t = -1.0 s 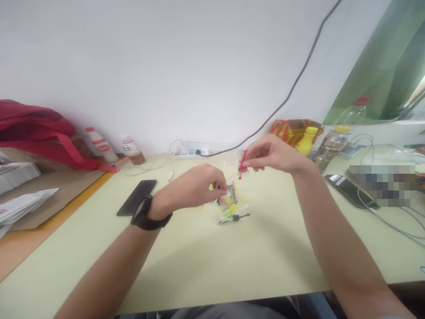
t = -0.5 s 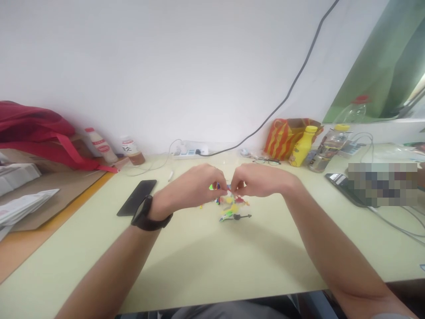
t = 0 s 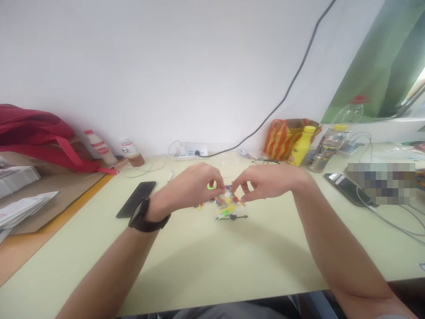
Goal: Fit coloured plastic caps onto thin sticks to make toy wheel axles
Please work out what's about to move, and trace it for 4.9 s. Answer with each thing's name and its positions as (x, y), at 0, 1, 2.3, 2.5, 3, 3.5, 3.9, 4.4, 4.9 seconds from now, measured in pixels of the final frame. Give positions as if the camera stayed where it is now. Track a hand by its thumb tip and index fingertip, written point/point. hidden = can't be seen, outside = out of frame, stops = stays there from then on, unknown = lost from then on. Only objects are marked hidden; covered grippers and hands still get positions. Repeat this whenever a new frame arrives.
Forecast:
clear zip bag of toy parts: (230, 206) (237, 199) (229, 211) (230, 210) (230, 211) (229, 213) (230, 215) (228, 215) (229, 220)
red stick with fitted red cap: (236, 199) (237, 189) (229, 206) (230, 209) (235, 190) (230, 193) hidden hidden hidden
left hand: (225, 190)/(222, 197) (208, 153)/(209, 132) (237, 221)/(224, 220) (236, 221)/(230, 217) (239, 219)/(239, 207) (239, 221)/(239, 211) (238, 221)/(238, 210) (237, 220)/(238, 210) (232, 210)/(233, 206)
right hand: (244, 202)/(235, 198) (239, 185)/(240, 191) (228, 216)/(222, 204) (228, 220)/(226, 212) (237, 201)/(233, 187) (238, 193)/(232, 191) (227, 200)/(221, 195) (234, 223)/(230, 211) (237, 203)/(235, 208)

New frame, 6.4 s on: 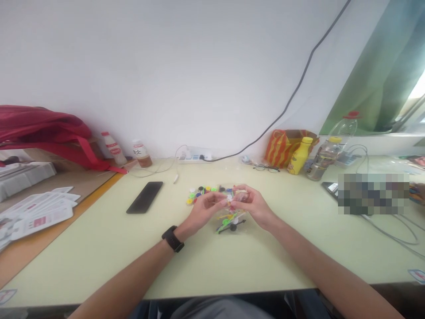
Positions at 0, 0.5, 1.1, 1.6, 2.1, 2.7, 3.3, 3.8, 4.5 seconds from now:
left hand: (228, 204)/(229, 201) (230, 209)/(223, 216) (226, 203)/(222, 206) (220, 195)/(217, 200) (224, 200)/(222, 199) (215, 194)/(216, 195) (219, 197)/(219, 195) (219, 199)/(218, 193) (218, 199)/(217, 197)
right hand: (233, 204)/(233, 192) (233, 199)/(234, 198) (235, 208)/(234, 194) (241, 210)/(233, 198) (236, 195)/(235, 202) (240, 197)/(235, 195) stops

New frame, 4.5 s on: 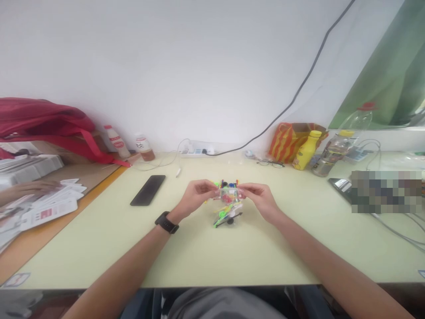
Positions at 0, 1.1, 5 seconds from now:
clear zip bag of toy parts: (228, 209) (226, 210) (298, 182)
left hand: (220, 193)/(218, 191) (224, 195)/(224, 192) (257, 241)/(247, 247)

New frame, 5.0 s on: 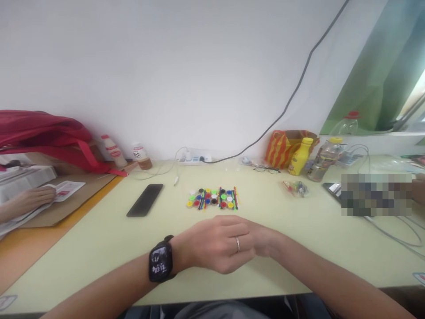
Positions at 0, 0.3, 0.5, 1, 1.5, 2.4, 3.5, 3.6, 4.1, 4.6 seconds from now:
red plastic cap: (223, 205) (223, 205) (223, 205) hidden hidden (229, 215) (229, 216) (229, 216) (231, 221) (231, 222)
thin red stick: (236, 197) (236, 197) (236, 197) (236, 197) (236, 195) (238, 198) (233, 215) (233, 215) (230, 219) (233, 221)
left hand: (255, 250)/(247, 256) (273, 275)/(265, 278) (266, 273)/(251, 273) (234, 228)/(229, 232) (226, 206)/(227, 206) (230, 219)/(235, 215) (224, 216)/(232, 217) (224, 217)/(232, 218) (229, 224)/(232, 222) (231, 231)/(233, 228)

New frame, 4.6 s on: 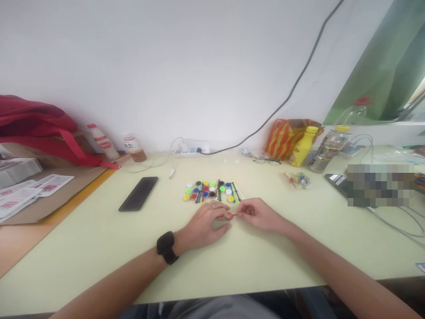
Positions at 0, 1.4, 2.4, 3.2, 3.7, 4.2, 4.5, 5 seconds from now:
thin blue stick: (236, 191) (236, 191) (237, 188) (239, 189) (237, 188) (250, 181) (243, 191) (245, 184)
yellow plastic cap: (230, 198) (230, 198) (237, 194) (239, 195) (238, 196) (238, 196) (238, 196) (234, 187)
left hand: (230, 226)/(231, 222) (213, 194)/(221, 193) (213, 194)/(221, 194) stops
right hand: (238, 215)/(238, 219) (241, 201)/(231, 195) (242, 196)/(233, 189) (242, 196)/(236, 190) (244, 195)/(242, 197) (253, 187)/(250, 184) (249, 192)/(246, 194) (251, 188)/(245, 187)

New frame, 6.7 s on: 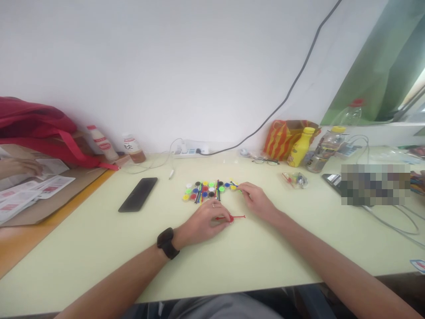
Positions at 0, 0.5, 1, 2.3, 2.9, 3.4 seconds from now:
red plastic cap: (230, 218) (230, 220) (224, 207) hidden hidden hidden
thin red stick: (232, 217) (232, 220) (228, 206) (260, 189) (254, 187) (254, 187)
thin blue stick: (238, 188) (237, 199) (233, 202) (252, 180) (242, 190) (232, 201)
blue plastic cap: (227, 184) (229, 204) (228, 205) (226, 213) stops
left hand: (229, 224)/(232, 224) (229, 225)/(234, 223) (224, 213)/(225, 209) (227, 218)/(231, 215) (227, 213)/(226, 207) (229, 220)/(227, 212)
right hand: (245, 193)/(235, 191) (250, 198)/(245, 205) (233, 207)/(234, 212) (253, 189)/(256, 189) (245, 193)/(243, 196) (243, 200)/(241, 200)

